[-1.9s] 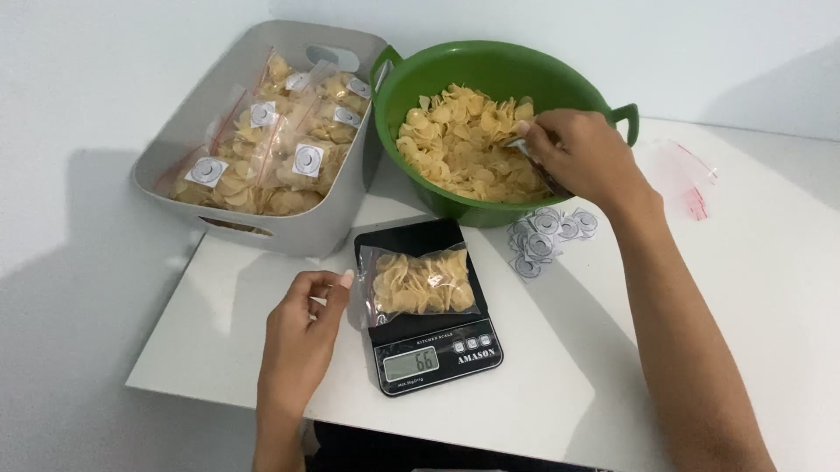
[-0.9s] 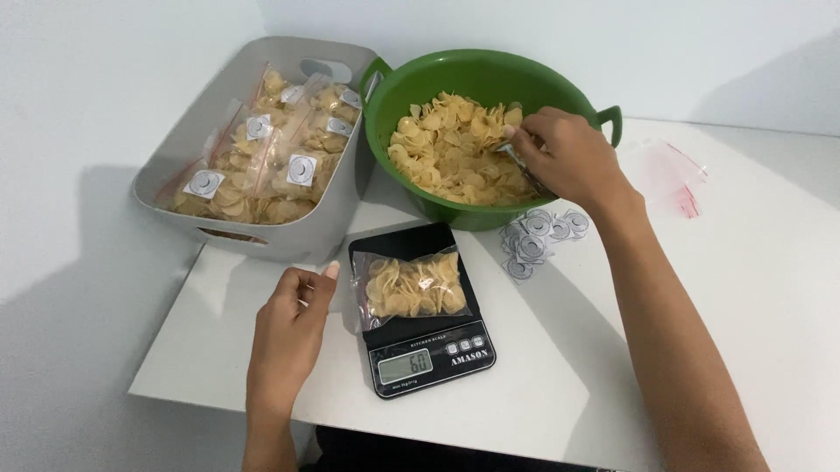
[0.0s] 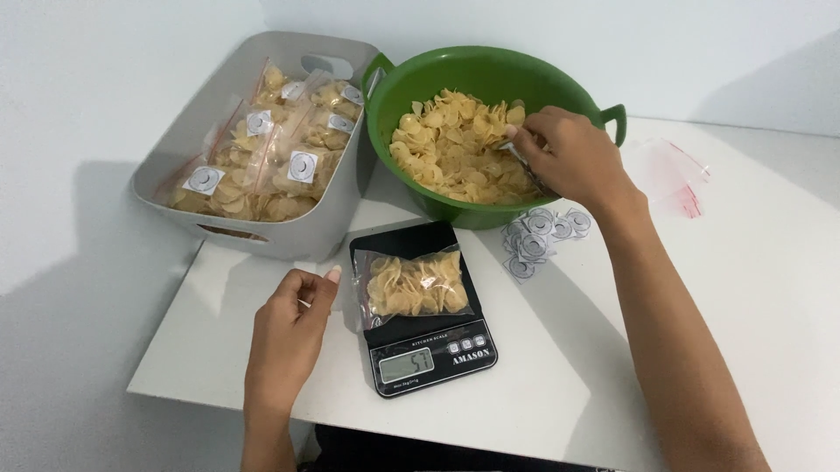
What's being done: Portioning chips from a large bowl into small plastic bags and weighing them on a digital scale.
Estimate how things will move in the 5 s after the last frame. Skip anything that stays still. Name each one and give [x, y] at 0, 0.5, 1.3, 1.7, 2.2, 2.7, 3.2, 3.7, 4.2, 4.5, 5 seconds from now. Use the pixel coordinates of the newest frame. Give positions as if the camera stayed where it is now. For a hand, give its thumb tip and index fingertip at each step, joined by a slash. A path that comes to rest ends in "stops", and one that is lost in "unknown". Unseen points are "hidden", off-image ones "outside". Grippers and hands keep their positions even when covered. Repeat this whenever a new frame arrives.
small clear zip bag of chips: [412, 286] [412, 286] [412, 286] [412, 288] [415, 253] [477, 153] [534, 90] [473, 67] [450, 83] [454, 93] [450, 96]
metal spoon: [521, 163] [521, 163] [521, 163] [521, 163] [521, 163] [521, 163] [521, 163] [521, 163] [581, 74] [623, 13] [543, 39]
left hand: [332, 272]/[331, 303] [336, 273]/[335, 308] [337, 276]/[337, 306] [361, 283]/[363, 313] [422, 198]/[420, 231] [504, 76]/[489, 110] [531, 169]/[500, 9] [482, 121]/[470, 46] [461, 115]/[451, 54] [454, 117]/[451, 73] [463, 123]/[440, 50]
right hand: [513, 128]/[530, 153] [511, 128]/[533, 153] [513, 129]/[534, 156] [512, 130]/[537, 158] [513, 126]/[530, 151] [445, 192]/[475, 106] [495, 103]/[517, 65] [536, 79]/[557, 87] [553, 112]/[545, 114] outside/[669, 12] [620, 24]/[592, 38]

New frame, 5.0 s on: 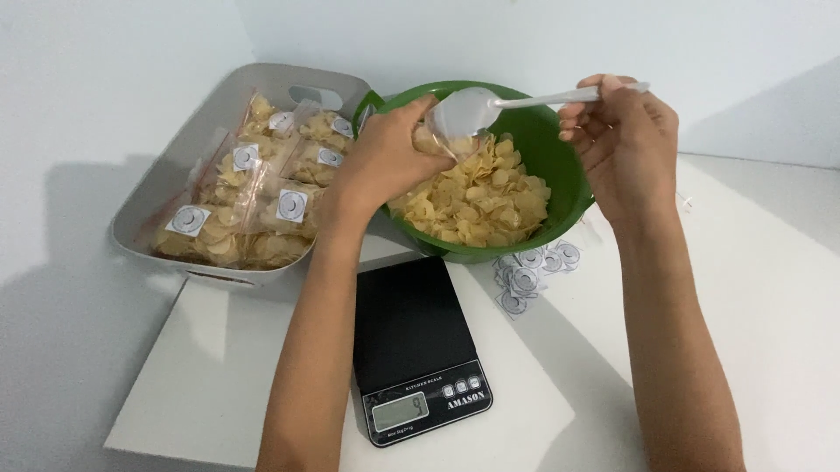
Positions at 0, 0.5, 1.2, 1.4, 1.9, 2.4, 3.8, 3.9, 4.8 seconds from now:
small clear zip bag of chips: [441, 138] [441, 139] [450, 142] [450, 150] [437, 126] [434, 93] [388, 290] [384, 304] [414, 311]
metal spoon: [535, 101] [540, 115] [552, 118] [539, 126] [548, 137] [514, 211] [518, 221] stops
left hand: [454, 166]/[430, 94] [449, 168]/[448, 138] [451, 180]/[446, 151] [448, 182]/[441, 168] [445, 157]/[439, 116] [435, 138]/[429, 73] [357, 258]/[369, 282] [350, 272]/[354, 297] [378, 316]/[369, 344]
right hand: [607, 81]/[581, 92] [592, 82]/[567, 101] [603, 87]/[581, 104] [586, 86]/[565, 106] [581, 111]/[593, 136] [543, 225]/[537, 231] [558, 124]/[549, 105] [577, 121]/[567, 97] [536, 162]/[513, 133]

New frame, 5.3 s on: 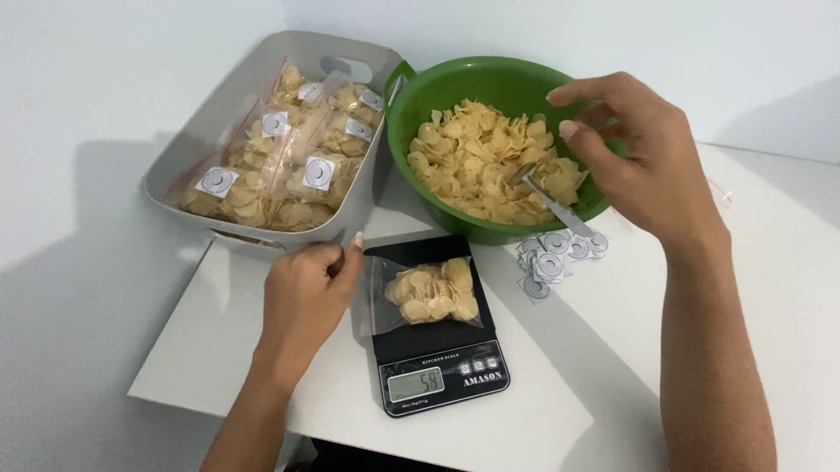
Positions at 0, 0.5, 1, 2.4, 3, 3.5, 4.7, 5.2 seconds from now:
small clear zip bag of chips: [427, 292] [427, 292] [427, 292] [428, 293] [403, 233] [498, 124] [494, 116] [485, 116]
metal spoon: [547, 199] [547, 199] [547, 199] [547, 199] [547, 199] [547, 199] [611, 103] [625, 62]
left hand: [357, 244]/[328, 291] [357, 241]/[338, 287] [368, 251]/[335, 301] [379, 288]/[370, 305] [401, 147]/[389, 163] [542, 74]/[520, 16] [500, 152]/[480, 89] [495, 149]/[489, 100]
right hand: [572, 126]/[555, 103] [568, 130]/[549, 112] [558, 133]/[542, 122] [576, 133]/[556, 124] [533, 139]/[517, 118] [511, 117]/[517, 33] [652, 103]/[633, 107] [690, 22]/[674, 72]

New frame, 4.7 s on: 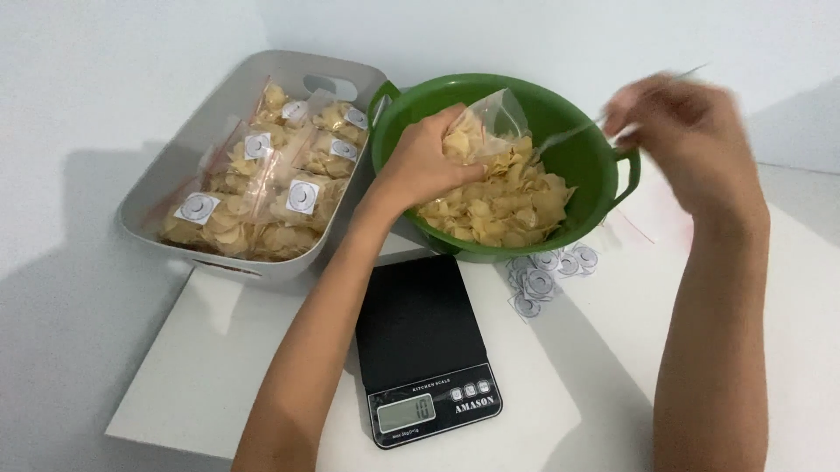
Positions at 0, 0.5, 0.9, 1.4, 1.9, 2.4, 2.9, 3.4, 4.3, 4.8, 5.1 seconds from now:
small clear zip bag of chips: [479, 132] [470, 133] [475, 139] [477, 144] [476, 144] [476, 145] [477, 147] [479, 148] [505, 91] [519, 184] [429, 194]
metal spoon: [593, 123] [606, 82] [615, 86] [571, 105] [579, 103] [572, 112] [579, 116] [646, 95] [518, 212] stops
left hand: [485, 170]/[463, 107] [480, 168]/[472, 118] [478, 176]/[478, 121] [485, 179]/[473, 144] [485, 175]/[479, 149] [478, 181]/[473, 159] [477, 178]/[469, 162] [477, 179]/[464, 161] [539, 145]/[490, 21] [507, 184]/[517, 144] [424, 174]/[418, 179]
right hand: [633, 122]/[614, 127] [667, 43]/[654, 92] [693, 43]/[654, 81] [616, 92]/[591, 97] [620, 88]/[605, 94] [612, 88]/[592, 104] [609, 94]/[589, 110] [683, 75]/[661, 90] [576, 114]/[604, 61] [567, 123]/[559, 136] [536, 128]/[555, 87]

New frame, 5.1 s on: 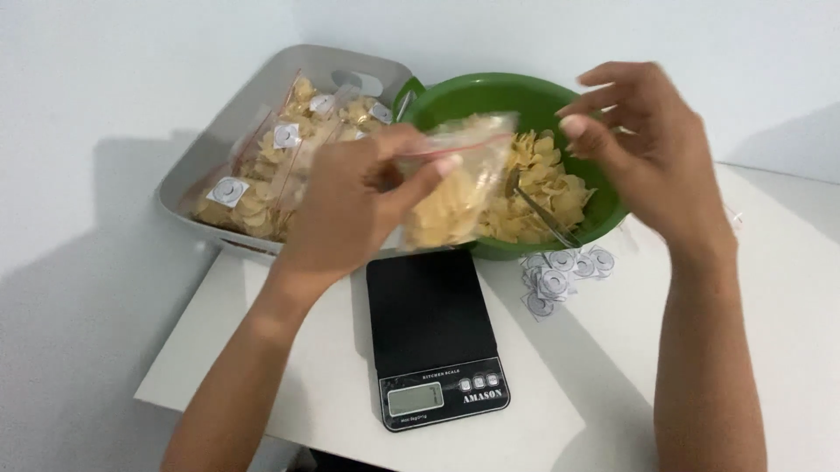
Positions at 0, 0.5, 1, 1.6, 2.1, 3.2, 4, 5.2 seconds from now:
small clear zip bag of chips: [454, 186] [400, 295] [431, 298] [418, 309] [418, 309] [418, 309] [418, 309] [390, 298]
left hand: [451, 166]/[444, 171] [366, 264]/[377, 269] [410, 300]/[390, 322] [343, 303]/[321, 343] [341, 302]/[327, 333] [346, 300]/[335, 328] [348, 300]/[333, 335] [381, 280]/[373, 308]
right hand: [563, 126]/[584, 87] [613, 100]/[610, 83] [599, 107]/[591, 106] [575, 121]/[570, 129] [549, 157]/[554, 176] [547, 159]/[551, 176] [551, 161]/[555, 183] [502, 259]/[501, 241]

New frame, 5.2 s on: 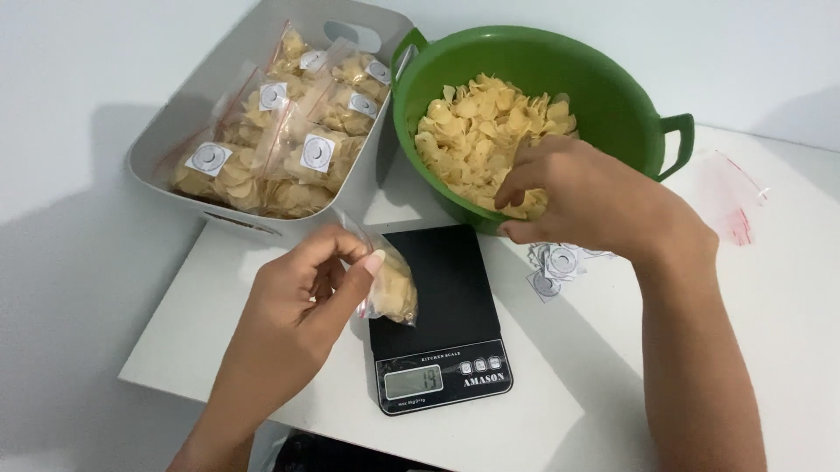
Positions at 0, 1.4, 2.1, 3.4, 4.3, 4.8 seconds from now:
small clear zip bag of chips: [385, 279] [559, 77] [539, 96] [475, 65] [485, 65] [464, 57]
metal spoon: [560, 183] [560, 183] [560, 183] [575, 116] [541, 133] [564, 98]
left hand: [373, 260]/[365, 291] [579, 143]/outside [553, 134]/[546, 65] [516, 57]/[451, 5] [527, 63]/[509, 45] [503, 36]/[486, 10]
right hand: [508, 236]/[507, 216] [635, 60]/[589, 61] [595, 50]/[602, 63] [609, 73]/[588, 98] [570, 114]/[545, 128] [618, 87]/[590, 91]

